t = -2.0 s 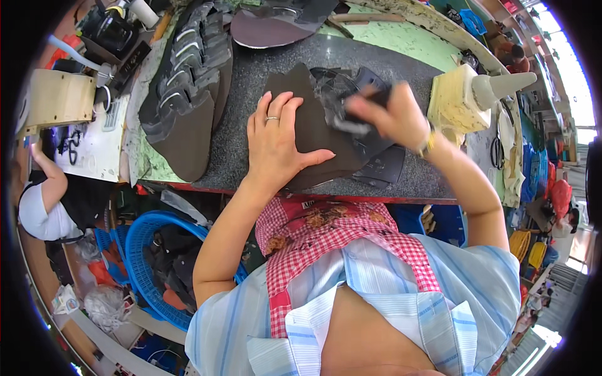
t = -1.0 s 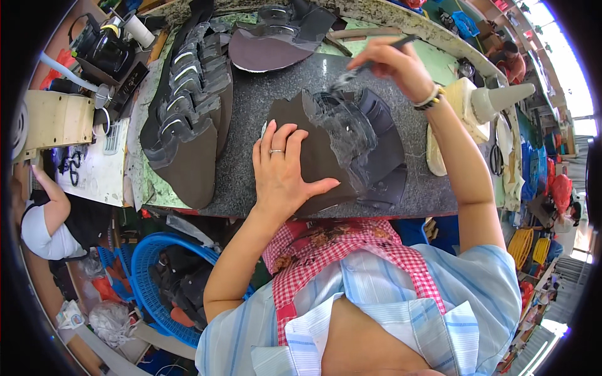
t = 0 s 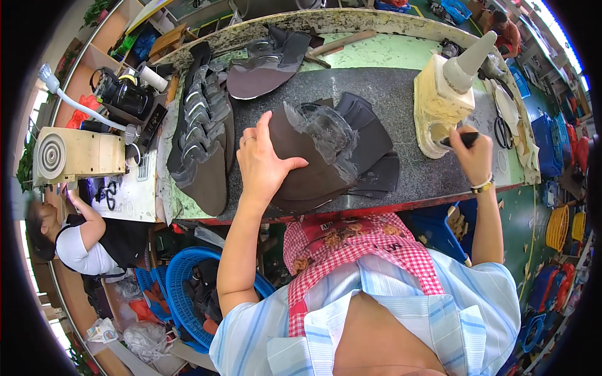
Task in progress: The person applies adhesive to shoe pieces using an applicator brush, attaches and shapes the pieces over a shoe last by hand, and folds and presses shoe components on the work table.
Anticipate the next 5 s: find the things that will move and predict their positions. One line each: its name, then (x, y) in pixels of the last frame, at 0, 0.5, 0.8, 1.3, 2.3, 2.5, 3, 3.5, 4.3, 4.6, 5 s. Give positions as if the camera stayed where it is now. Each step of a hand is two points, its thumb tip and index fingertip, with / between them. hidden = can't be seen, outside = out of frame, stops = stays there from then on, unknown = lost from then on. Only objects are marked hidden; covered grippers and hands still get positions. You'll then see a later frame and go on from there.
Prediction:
black glue brush: (460, 140) (471, 123) (443, 140) (437, 141) (484, 150) (455, 138) (430, 128) (349, 104) (374, 136) (301, 82) (357, 93)
cream glue dispenser with gray cone cap: (442, 99) (442, 99) (442, 99) (442, 99) (452, 108) (447, 108) (443, 94) stops
brown and black shoe upper: (320, 152) (259, 79) stops
brown and black shoe upper: hidden (311, 162) (325, 152) (345, 157) (345, 157) (345, 157) (323, 152) (320, 154) (319, 154) (323, 153) (324, 152)
left hand: (301, 159)/(272, 115) (249, 89)/(208, 68) (325, 158)/(301, 115) (438, 109)/(439, 46) (449, 112)/(459, 50) (454, 109)/(449, 47) (325, 175)/(316, 151) (325, 183)/(319, 152) (310, 164)/(297, 145) (310, 162)/(305, 155) (305, 159)/(285, 137)
right hand: (454, 128)/(460, 136) (465, 112)/(465, 120) (437, 136)/(442, 129) (430, 142)/(435, 136) (474, 147)/(475, 138) (452, 138)/(453, 132) (438, 105)/(432, 122) (345, 106)/(351, 109) (363, 146)/(362, 141) (289, 86)/(306, 87) (350, 96)/(352, 100)

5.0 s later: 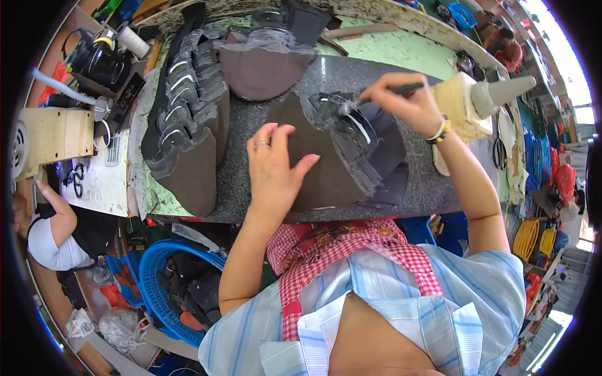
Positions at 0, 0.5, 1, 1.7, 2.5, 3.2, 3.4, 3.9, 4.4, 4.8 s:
black glue brush: (384, 94) (421, 131) (489, 148) (400, 124) (401, 186) (364, 103) (394, 87) (407, 154) (467, 153) (479, 155)
brown and black shoe upper: (331, 150) (330, 146) (254, 59) (259, 74) (259, 74) (259, 74) (259, 74) (259, 74) hidden hidden
brown and black shoe upper: hidden hidden (315, 147) (335, 154) (335, 148) (334, 152) (335, 152) (334, 149) (273, 99) (247, 95)
brown and black shoe upper: hidden hidden hidden hidden hidden hidden hidden hidden (341, 167) (335, 148)
left hand: (310, 157)/(291, 129) (305, 151)/(297, 119) (227, 68)/(199, 45) (329, 164)/(330, 134) (329, 158)/(320, 125) (326, 157)/(314, 135) (325, 157)/(312, 132) (322, 148)/(308, 103) (228, 78)/(202, 52) (331, 204)/(336, 144)
right hand: (377, 96)/(376, 100) (416, 136)/(414, 131) (487, 144)/(483, 145) (405, 106)/(398, 121) (395, 187)/(393, 183) (354, 90)/(374, 99) (386, 89)/(387, 94) (408, 155)/(405, 149) (468, 150)/(463, 149) (476, 150)/(473, 149)

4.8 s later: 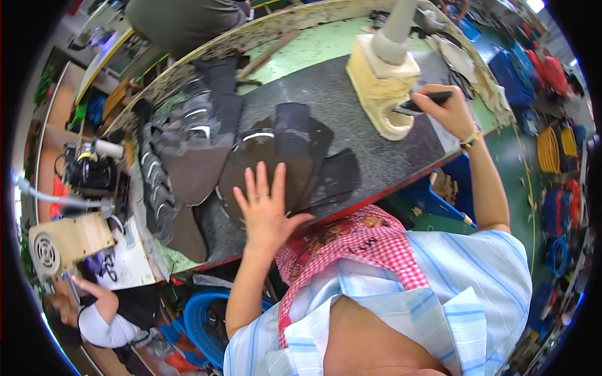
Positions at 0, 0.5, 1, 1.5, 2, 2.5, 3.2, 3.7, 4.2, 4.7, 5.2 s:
black glue brush: (423, 102) (409, 110) (414, 104) (446, 126) (354, 100) (333, 93) (351, 127) (353, 165) (278, 109) (362, 159) (313, 103)
brown and black shoe upper: (273, 169) (280, 167) (297, 173) (298, 173) (297, 172) (295, 174) (295, 176) (294, 172) (303, 176) (296, 174) (298, 175)
left hand: (302, 215)/(276, 165) (297, 202)/(300, 170) (324, 197)/(309, 160) (319, 193)/(300, 157) (315, 195)/(299, 161) (308, 194)/(294, 160) (304, 194)/(285, 162) (302, 188)/(280, 158) (309, 192)/(279, 160) (304, 191)/(276, 160) (294, 189)/(262, 152)
right hand: (415, 99)/(415, 100) (402, 105)/(404, 99) (409, 93)/(416, 93) (447, 110)/(444, 113) (353, 88)/(357, 93) (324, 89)/(334, 96) (347, 139)/(345, 138) (350, 187)/(348, 178) (268, 108)/(285, 107) (355, 148)/(356, 147) (303, 90)/(320, 98)

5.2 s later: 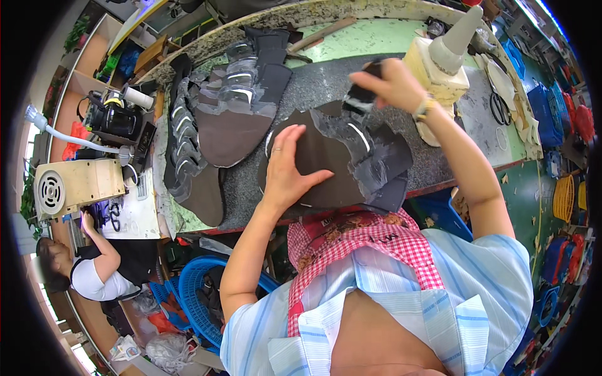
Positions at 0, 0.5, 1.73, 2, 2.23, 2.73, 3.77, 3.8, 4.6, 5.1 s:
black glue brush: (363, 90) (460, 114) (366, 103) (391, 121) (386, 190) (327, 83) (363, 119) (365, 117) (459, 109) (452, 121)
brown and black shoe upper: (334, 158) (344, 158) (220, 140) (220, 140) (220, 140) (220, 140) (220, 140) (220, 140) hidden hidden
brown and black shoe upper: hidden hidden (340, 158) (340, 157) (337, 156) (332, 159) (331, 152) (333, 155) (216, 157) (216, 157)
left hand: (326, 171)/(303, 128) (304, 151)/(285, 116) (342, 166)/(325, 129) (338, 161)/(321, 130) (326, 142)/(318, 124) (325, 149)/(309, 136) (318, 143)/(301, 106) (318, 142)/(302, 105) (328, 157)/(316, 115) (324, 155)/(302, 127)
right hand: (356, 76)/(370, 87) (464, 97)/(460, 108) (359, 102)/(363, 110) (379, 125)/(377, 131) (387, 196)/(385, 190) (316, 79)/(324, 82) (369, 121)/(370, 117) (366, 118)/(369, 114) (452, 101)/(453, 106) (452, 112)/(456, 109)

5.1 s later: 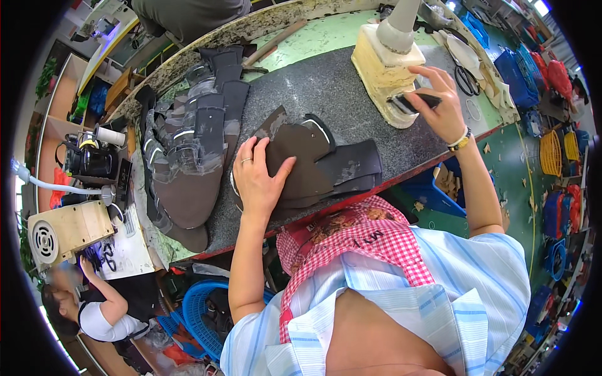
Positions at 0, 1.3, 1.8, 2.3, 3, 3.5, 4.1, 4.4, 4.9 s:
black glue brush: (414, 102) (318, 118) (303, 117) (321, 85) (393, 119) (419, 92) (412, 105) (385, 99) (335, 123)
brown and black shoe upper: (296, 160) (298, 159) (294, 158) (294, 161) (306, 163) (190, 203) stops
left hand: (291, 163)/(264, 139) (305, 172)/(278, 147) (292, 164)/(279, 146) (291, 167)/(277, 147) (279, 171)/(245, 139) (295, 198)/(276, 163) (303, 179)/(285, 150) (307, 178)/(288, 147) (310, 180)/(285, 151)
right hand: (411, 94)/(416, 90) (318, 127)/(317, 124) (291, 115)/(303, 119) (308, 91)/(315, 92) (389, 116)/(382, 117) (413, 87)/(415, 93) (407, 100)/(411, 94) (374, 84)/(381, 100) (327, 125)/(331, 133)

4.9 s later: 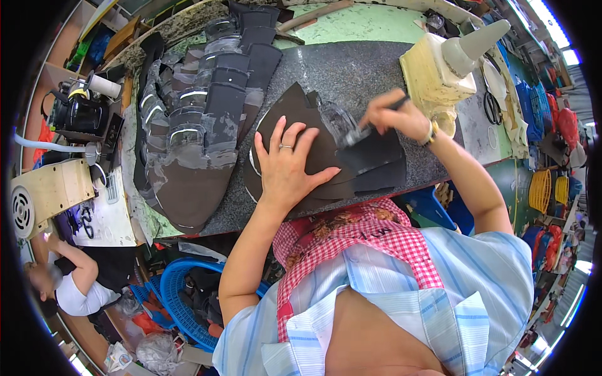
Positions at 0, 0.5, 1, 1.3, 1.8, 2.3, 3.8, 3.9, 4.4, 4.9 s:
black glue brush: (376, 118) (385, 180) (325, 66) (350, 90) (391, 130) (462, 99) (459, 115) (467, 124) (379, 87) (384, 149)
brown and black shoe upper: (310, 139) (307, 141) (311, 139) (316, 141) (307, 140) (231, 174) (194, 187) stops
brown and black shoe upper: hidden hidden hidden hidden hidden (330, 170) (318, 108) (329, 132) stops
left hand: (331, 170)/(312, 133) (304, 148)/(300, 135) (312, 150)/(294, 132) (305, 150)/(284, 127) (295, 140)/(269, 95) (207, 192)/(164, 198) (313, 160)/(349, 128) (335, 179)/(353, 148) (347, 173)/(336, 133) (329, 162)/(330, 130)
right hand: (369, 118)/(367, 126) (377, 180)/(375, 175) (312, 71)/(327, 74) (342, 94)/(352, 90) (386, 142)/(380, 134) (466, 93)/(456, 99) (462, 104)/(459, 110) (469, 115)/(464, 123) (375, 92)/(386, 101) (383, 160)/(387, 155)

